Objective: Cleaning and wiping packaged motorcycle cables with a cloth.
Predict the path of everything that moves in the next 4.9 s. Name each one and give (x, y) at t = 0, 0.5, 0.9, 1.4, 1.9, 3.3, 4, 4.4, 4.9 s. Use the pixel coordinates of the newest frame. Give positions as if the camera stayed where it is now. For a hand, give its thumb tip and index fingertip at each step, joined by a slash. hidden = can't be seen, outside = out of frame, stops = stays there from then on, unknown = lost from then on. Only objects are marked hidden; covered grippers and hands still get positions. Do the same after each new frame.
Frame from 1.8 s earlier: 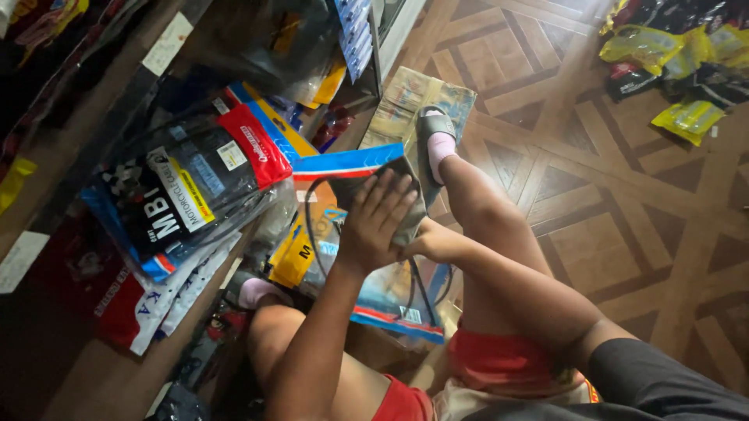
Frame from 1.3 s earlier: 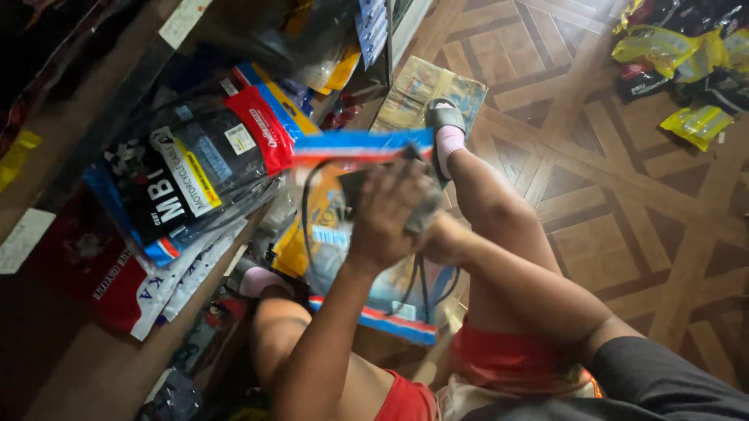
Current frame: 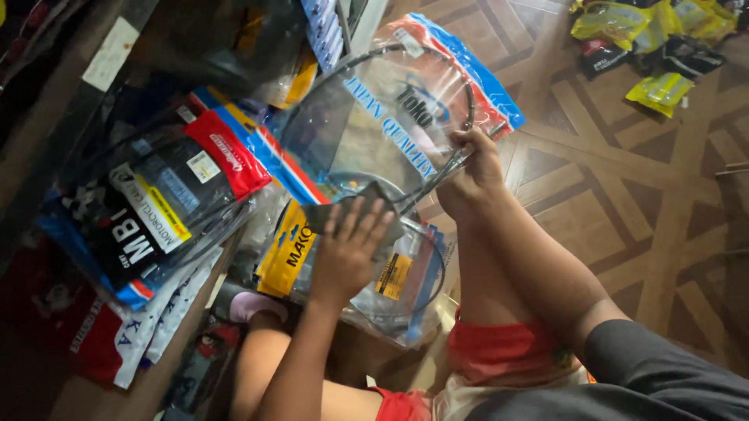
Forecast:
dark grey wiping cloth: (353, 215) (281, 193) (311, 189) (347, 210) (273, 192) (371, 203) (364, 205) (356, 197) (292, 218)
clear Toko cable packet with blue and red edges: (384, 126) (361, 220) (361, 258) (409, 141) (346, 250) (338, 195) (332, 219) (349, 234) (343, 166)
left hand: (370, 247)/(391, 212) (299, 204)/(263, 169) (325, 199)/(301, 160) (371, 239)/(363, 196) (291, 197)/(261, 170) (388, 225)/(382, 181) (386, 231)/(381, 193) (366, 211)/(353, 182) (314, 214)/(300, 197)
right hand: (458, 132)/(447, 116) (414, 201)/(382, 173) (394, 240)/(356, 217) (493, 129)/(475, 95) (385, 223)/(353, 206) (373, 225)/(358, 194) (400, 180)/(364, 193) (381, 207)/(367, 196) (417, 155)/(417, 119)

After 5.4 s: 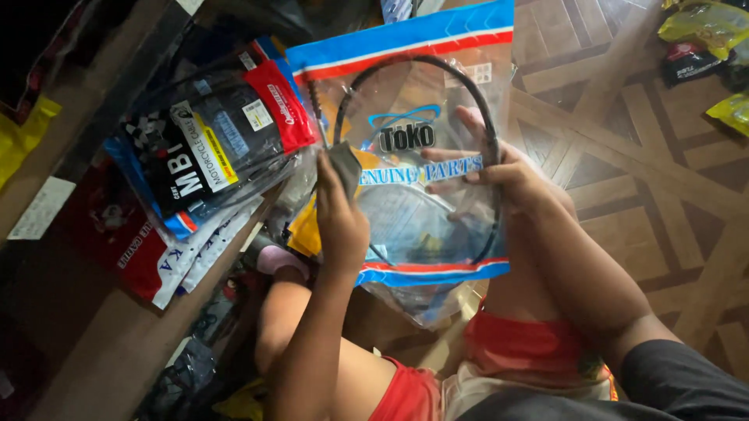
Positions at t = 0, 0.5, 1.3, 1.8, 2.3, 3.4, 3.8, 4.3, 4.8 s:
dark grey wiping cloth: (344, 167) (325, 147) (409, 182) (391, 155) (379, 156) (364, 160) (380, 172) (292, 256) (314, 278)
clear Toko cable packet with blue and red edges: (415, 150) (416, 199) (390, 197) (400, 233) (409, 220) (420, 184) (403, 156) (359, 176) (379, 221)
left hand: (348, 184)/(328, 156) (337, 162)/(313, 122) (429, 227)/(435, 181) (400, 169)/(389, 131) (420, 184)/(415, 149) (385, 188)/(374, 149) (410, 194)/(403, 163) (314, 211)/(306, 183) (341, 253)/(343, 248)
right hand: (476, 178)/(460, 105) (476, 217)/(436, 153) (466, 198)/(441, 185) (448, 238)/(397, 204) (428, 187)/(405, 188) (445, 175)/(411, 146) (462, 140)/(433, 109) (416, 129)/(412, 133) (406, 185)/(402, 177)

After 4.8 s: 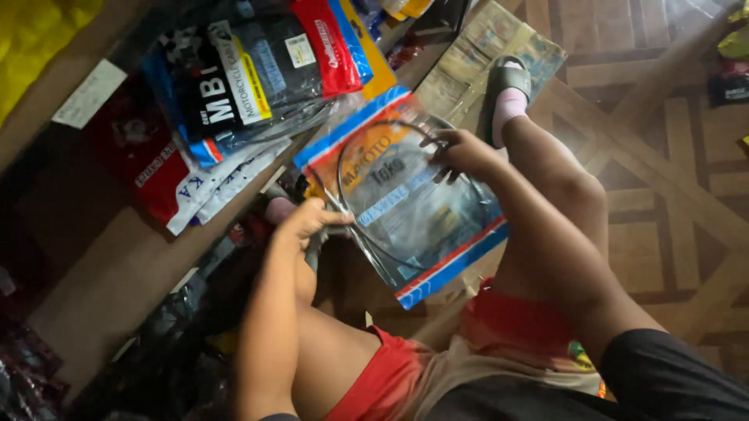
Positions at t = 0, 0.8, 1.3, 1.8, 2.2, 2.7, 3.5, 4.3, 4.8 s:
dark grey wiping cloth: (318, 237) (278, 136) (308, 141) (285, 87) (389, 112) (338, 78) (337, 83) (390, 96) (372, 97)
clear Toko cable packet with blue and red edges: (401, 193) (400, 214) stops
black and red MBI motorcycle cable packet: (252, 70) (252, 70) (266, 82) (407, 76) (434, 81) (415, 152) (385, 181) (378, 159) (446, 68)
left hand: (350, 217)/(353, 213) (277, 114)/(271, 116) (280, 115)/(286, 110) (291, 101)/(283, 86) (424, 140)/(423, 102) (370, 102)/(344, 51) (371, 100)/(342, 53) (415, 122)/(414, 73) (408, 120)/(382, 69)
right hand: (431, 161)/(428, 152) (348, 141)/(336, 107) (337, 120)/(314, 106) (441, 112)/(433, 79) (486, 125)/(470, 77) (470, 192)/(420, 144) (430, 208)/(388, 168) (431, 192)/(407, 163) (481, 141)/(468, 80)

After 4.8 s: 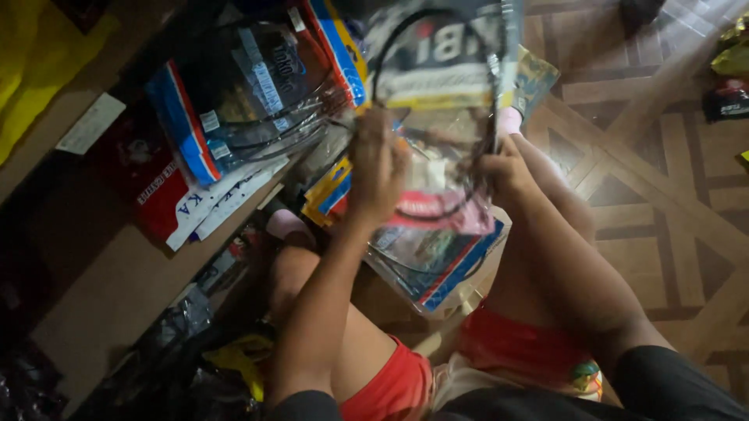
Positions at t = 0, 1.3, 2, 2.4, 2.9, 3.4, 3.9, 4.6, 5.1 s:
dark grey wiping cloth: (372, 134) (432, 182) (375, 115) (436, 160) (439, 182) (394, 181) (352, 180) (425, 191) (358, 121)
black and red MBI motorcycle cable packet: (442, 111) (443, 102) (388, 179) (407, 157) (442, 124) (403, 143) (403, 148) (464, 119) (428, 213)
left hand: (407, 156)/(382, 109) (470, 238)/(476, 188) (401, 156)/(393, 117) (464, 203)/(471, 174) (457, 219)/(472, 194) (398, 167)/(399, 144) (356, 134)/(354, 137) (453, 232)/(473, 193) (402, 164)/(385, 114)
right hand: (477, 174)/(463, 117) (478, 140)/(445, 120) (416, 195)/(405, 195) (479, 145)/(430, 157) (500, 157)/(461, 118) (414, 204)/(398, 152) (465, 166)/(444, 126) (518, 162)/(487, 135) (474, 232)/(444, 229)

